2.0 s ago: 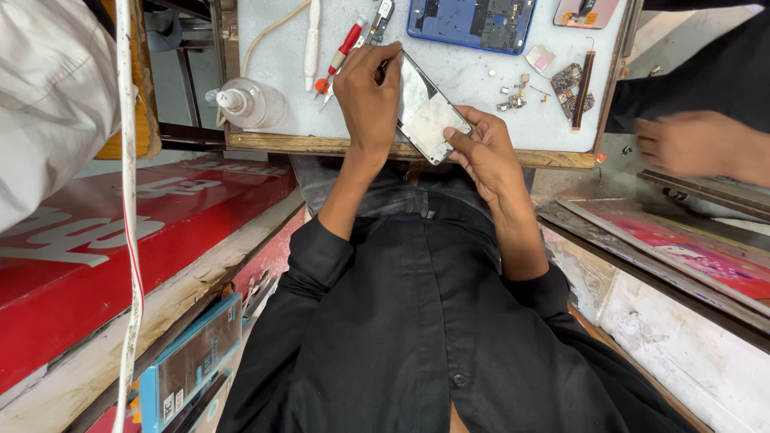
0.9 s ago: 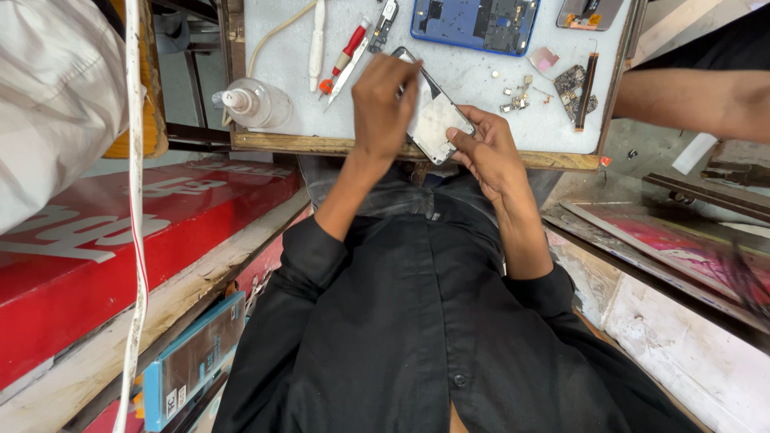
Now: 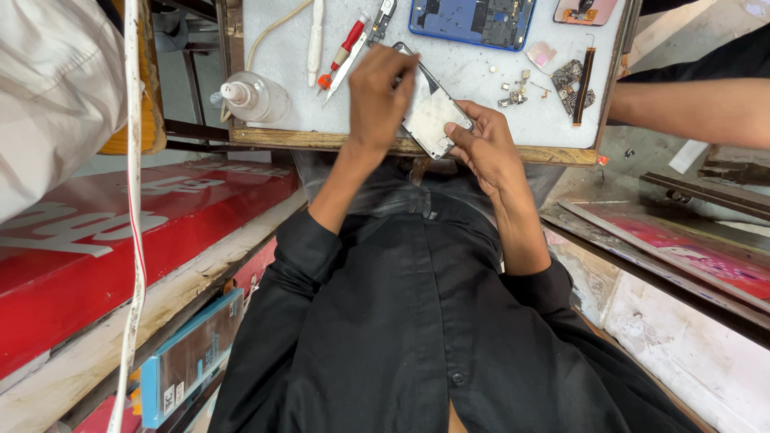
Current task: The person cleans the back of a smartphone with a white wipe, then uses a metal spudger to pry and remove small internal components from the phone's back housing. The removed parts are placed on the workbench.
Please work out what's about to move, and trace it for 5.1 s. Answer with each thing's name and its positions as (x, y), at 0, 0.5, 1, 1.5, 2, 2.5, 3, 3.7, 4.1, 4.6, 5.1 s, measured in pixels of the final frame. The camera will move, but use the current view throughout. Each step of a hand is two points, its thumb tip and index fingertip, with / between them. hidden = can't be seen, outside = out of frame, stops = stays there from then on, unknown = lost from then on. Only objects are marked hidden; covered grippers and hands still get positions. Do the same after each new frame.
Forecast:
small dark metal scraper blade: (399, 79) (411, 95) (425, 108) (424, 110) (411, 94) (413, 102) (391, 78) (371, 66) (369, 66) (378, 68) (388, 65)
left hand: (413, 70)/(420, 58) (421, 82)/(425, 71) (438, 104)/(444, 95) (437, 100)/(441, 91) (426, 86)/(427, 77) (430, 90)/(430, 85) (406, 63)/(407, 57) (382, 47)/(379, 37) (383, 47)/(380, 37) (386, 51)/(386, 39) (392, 54)/(395, 40)
right hand: (446, 126)/(442, 109) (443, 132)/(439, 108) (450, 143)/(444, 106) (448, 142)/(443, 101) (448, 138)/(444, 104) (449, 138)/(440, 106) (445, 131)/(441, 101) stops

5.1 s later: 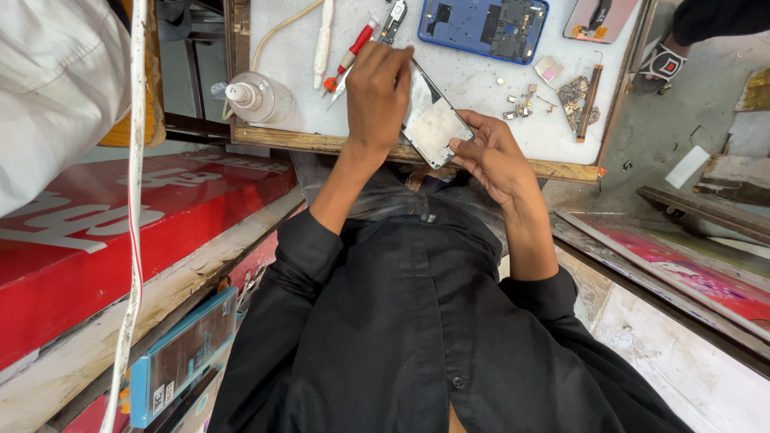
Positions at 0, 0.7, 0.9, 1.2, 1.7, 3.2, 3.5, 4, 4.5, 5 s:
small dark metal scraper blade: (401, 72) (408, 95) (414, 105) (391, 78) (406, 96) (385, 74) (403, 82) (423, 106) (426, 109) (452, 140)
left hand: (405, 61)/(409, 48) (419, 82)/(426, 73) (428, 91)/(433, 85) (404, 65)/(408, 56) (424, 85)/(429, 75) (394, 57)/(394, 47) (408, 72)/(412, 54) (428, 98)/(433, 81) (432, 104)/(440, 87) (461, 135)/(468, 121)

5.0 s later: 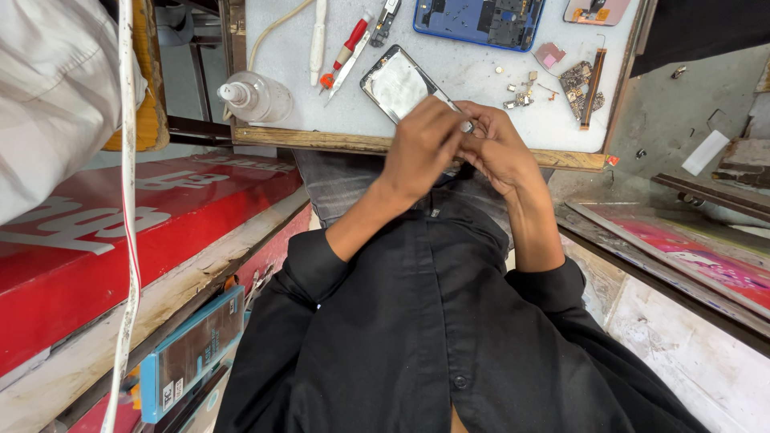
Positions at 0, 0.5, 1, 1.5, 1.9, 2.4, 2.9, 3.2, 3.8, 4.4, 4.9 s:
small dark metal scraper blade: (449, 136) (451, 138) (422, 108) (394, 85) (388, 80) (381, 74) (373, 68) (377, 71) (385, 76) (425, 104) (348, 75)
left hand: (457, 131)/(464, 116) (468, 128)/(470, 116) (438, 99)/(439, 90) (408, 74)/(410, 69) (433, 108)/(440, 91) (407, 78)/(410, 63) (386, 57)/(388, 50) (453, 122)/(460, 109) (387, 61)/(387, 51) (436, 102)/(442, 90) (363, 58)/(362, 44)

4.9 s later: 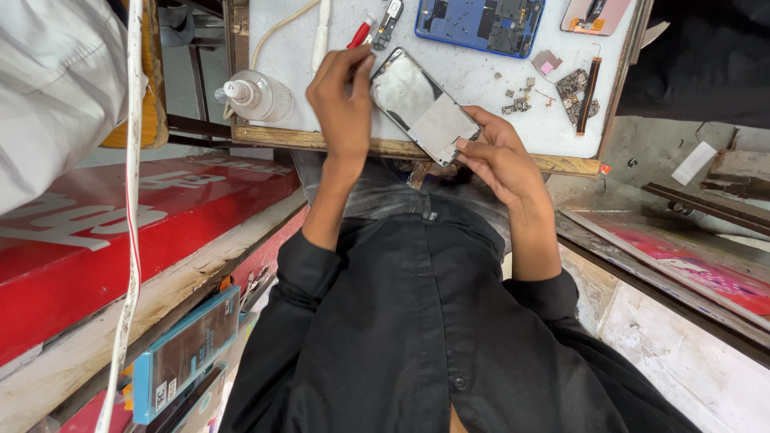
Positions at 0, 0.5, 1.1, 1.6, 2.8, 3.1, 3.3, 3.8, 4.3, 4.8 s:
smartphone frame with silver plate and black rim: (423, 106) (461, 56) (500, 67) (498, 96) (434, 122) (422, 113) stops
small dark metal scraper blade: (353, 75) (390, 93) (383, 92) hidden hidden (447, 114) (450, 112) (454, 112) (461, 106) (444, 97)
left hand: (368, 58)/(368, 45) (383, 95)/(384, 82) (364, 73)/(360, 52) (428, 73)/(436, 58) (428, 104)/(432, 84) (467, 99)/(469, 83) (468, 96)/(470, 85) (469, 95)/(472, 82) (470, 104)/(478, 86) (460, 88)/(467, 76)
right hand: (459, 144)/(454, 115) (487, 105)/(497, 71) (489, 137)/(494, 61) (581, 158)/(512, 85) (470, 106)/(475, 86) (471, 108)/(477, 78) (473, 108)/(477, 74) (470, 107)/(475, 74) (469, 107)/(471, 72) (464, 112)/(466, 73)

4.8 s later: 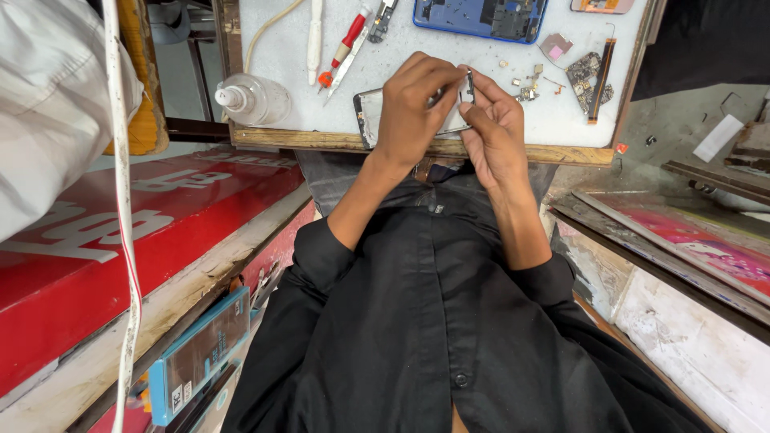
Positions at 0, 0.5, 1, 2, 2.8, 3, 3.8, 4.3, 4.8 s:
smartphone frame with silver plate and black rim: (415, 112) (415, 111) (414, 113) (415, 112) (418, 110) (417, 109) (420, 109) (417, 110) (387, 186)
small dark metal scraper blade: (438, 94) (443, 94) (444, 93) (445, 94) (451, 119) (446, 115) (453, 121) (450, 118) (414, 191)
left hand: (455, 83)/(460, 70) (458, 85)/(466, 68) (457, 87)/(464, 72) (461, 88)/(467, 76) (467, 112)/(472, 101) (463, 110)/(471, 97) (473, 119)/(477, 108) (465, 128)/(469, 117) (428, 197)/(432, 186)
right hand: (462, 106)/(462, 65) (461, 105)/(460, 66) (459, 107)/(458, 66) (464, 106)/(459, 66) (481, 99)/(461, 71) (483, 100)/(464, 72) (485, 98)/(465, 71) (481, 100)/(465, 80) (438, 180)/(423, 156)

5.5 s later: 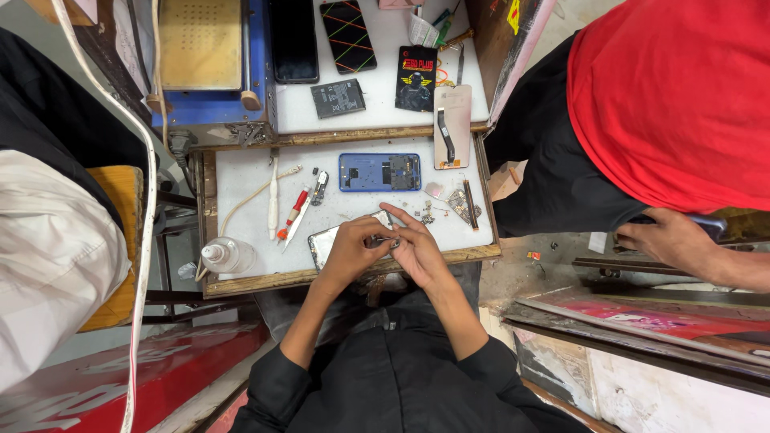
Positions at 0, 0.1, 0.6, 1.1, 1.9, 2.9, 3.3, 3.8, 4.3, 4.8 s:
smartphone frame with silver plate and black rim: (353, 241) (354, 238) (392, 164) (398, 129) (403, 125) stops
small dark metal scraper blade: (375, 241) (375, 237) (395, 152) (423, 117) (438, 113) (437, 88) (430, 86) (429, 112) stops
left hand: (394, 244)/(393, 234) (395, 240)/(395, 230) (419, 143)/(418, 136) (440, 105)/(442, 95) (442, 107)/(450, 95) (434, 90)/(435, 80) (428, 87)/(429, 78) (444, 101)/(449, 90) (442, 100)/(444, 90) (446, 106)/(449, 94)
right hand: (394, 229)/(382, 206) (395, 225)/(384, 202) (436, 144)/(430, 128) (448, 132)/(440, 89) (445, 121)/(444, 85) (453, 100)/(455, 94) (469, 90)/(459, 89) (455, 115)/(452, 87) stops

